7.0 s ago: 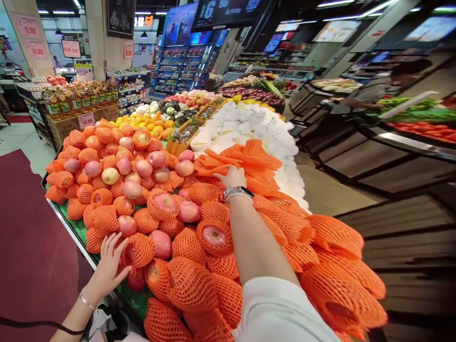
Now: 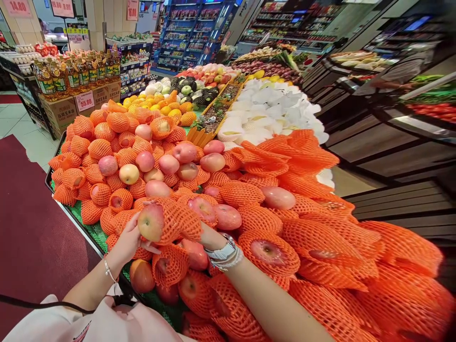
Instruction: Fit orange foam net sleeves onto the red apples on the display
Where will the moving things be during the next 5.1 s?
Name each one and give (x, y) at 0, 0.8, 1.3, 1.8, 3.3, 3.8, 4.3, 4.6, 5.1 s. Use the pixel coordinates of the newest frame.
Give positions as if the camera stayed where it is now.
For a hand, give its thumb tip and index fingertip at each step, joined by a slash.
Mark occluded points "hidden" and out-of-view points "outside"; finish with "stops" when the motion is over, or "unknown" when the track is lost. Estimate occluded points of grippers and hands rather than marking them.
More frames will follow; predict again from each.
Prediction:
red apple: (152, 222) (150, 214) (136, 207) (143, 212) (147, 221) (114, 202) (80, 157) (84, 158) (84, 159)
orange foam net sleeve: hidden (163, 217) (144, 208) (148, 213) (151, 221) (117, 202) (81, 157) stops
left hand: (152, 223)/(152, 213) (158, 224)/(141, 198) (135, 209)/(125, 195) (137, 212)/(128, 201) (148, 255)/(129, 207) (118, 216)/(90, 197) (84, 159)/(72, 147) (88, 164)/(76, 156) (67, 194)/(66, 190)

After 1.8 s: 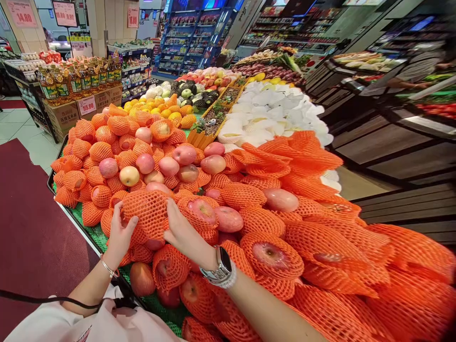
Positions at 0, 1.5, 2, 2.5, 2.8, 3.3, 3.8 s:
red apple: (142, 213) (146, 222) (113, 203) (81, 159) (85, 160) stops
orange foam net sleeve: (147, 214) (150, 222) (117, 203) (82, 159) stops
orange foam net sleeve: hidden hidden hidden hidden hidden (249, 153) (207, 160)
left hand: (136, 214)/(128, 202) (148, 257)/(129, 208) (118, 217)/(91, 198) (85, 161)/(74, 150) (89, 166)/(78, 159) (68, 195)/(68, 191) (78, 199)/(81, 196)
right hand: (168, 226)/(158, 198) (159, 227)/(148, 207) (168, 221)/(154, 206) (175, 228)/(165, 220) (215, 181)/(209, 180) (247, 162)/(240, 158) (221, 152)/(226, 140)

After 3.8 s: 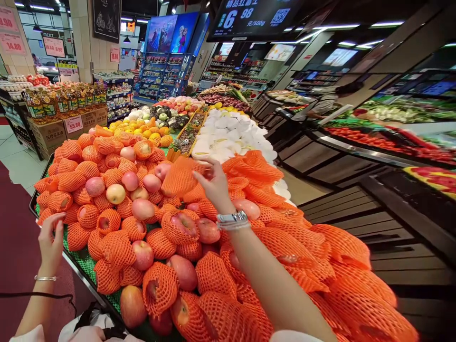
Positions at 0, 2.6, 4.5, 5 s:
red apple: (95, 186) (95, 186) (87, 186) (119, 239)
orange foam net sleeve: (182, 179) (133, 256) (151, 234) (145, 242)
left hand: (63, 222)/(67, 218) (114, 258)/(117, 229) (94, 193)/(80, 179) (116, 251)/(119, 222)
right hand: (193, 172)/(195, 161) (135, 267)/(122, 273) (144, 231)/(134, 227) (138, 244)/(121, 242)

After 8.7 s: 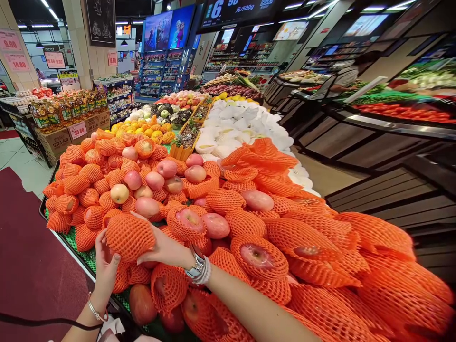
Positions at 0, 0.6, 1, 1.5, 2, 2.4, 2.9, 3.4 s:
red apple: (128, 237) (129, 237) (124, 233) (93, 188) (98, 186) stops
orange foam net sleeve: (130, 237) (132, 237) (125, 233) (94, 189) stops
orange foam net sleeve: (203, 188) (203, 188) (203, 188) (203, 188) (201, 188) (193, 184) (148, 267) (115, 233)
left hand: (117, 249)/(105, 231) (119, 254)/(106, 222) (124, 244)/(113, 218) (99, 194)/(82, 183) (102, 193)/(85, 179) (107, 215)/(103, 204) (142, 251)/(137, 230) (105, 232)/(102, 232)
right hand: (137, 266)/(128, 209) (137, 261)/(129, 211) (131, 253)/(128, 208) (207, 180)/(208, 172) (210, 180)/(210, 180) (201, 172)/(199, 162) (143, 239)/(131, 223) (140, 240)/(133, 241)

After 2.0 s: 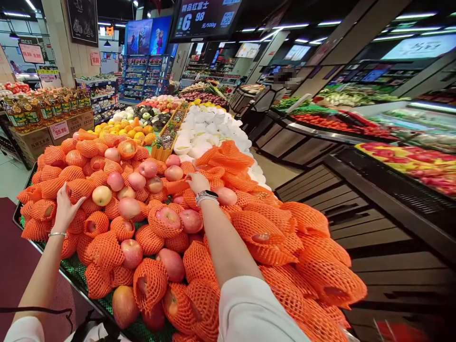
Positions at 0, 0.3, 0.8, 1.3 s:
orange foam net sleeve: (178, 186) (169, 184) (127, 269) (95, 238)
left hand: (83, 196)/(65, 181) (87, 219)/(84, 207) (122, 252)/(118, 231) (85, 236)/(83, 236)
right hand: (185, 179)/(185, 178) (177, 172)/(175, 162) (123, 240)/(112, 225) (121, 241)/(114, 242)

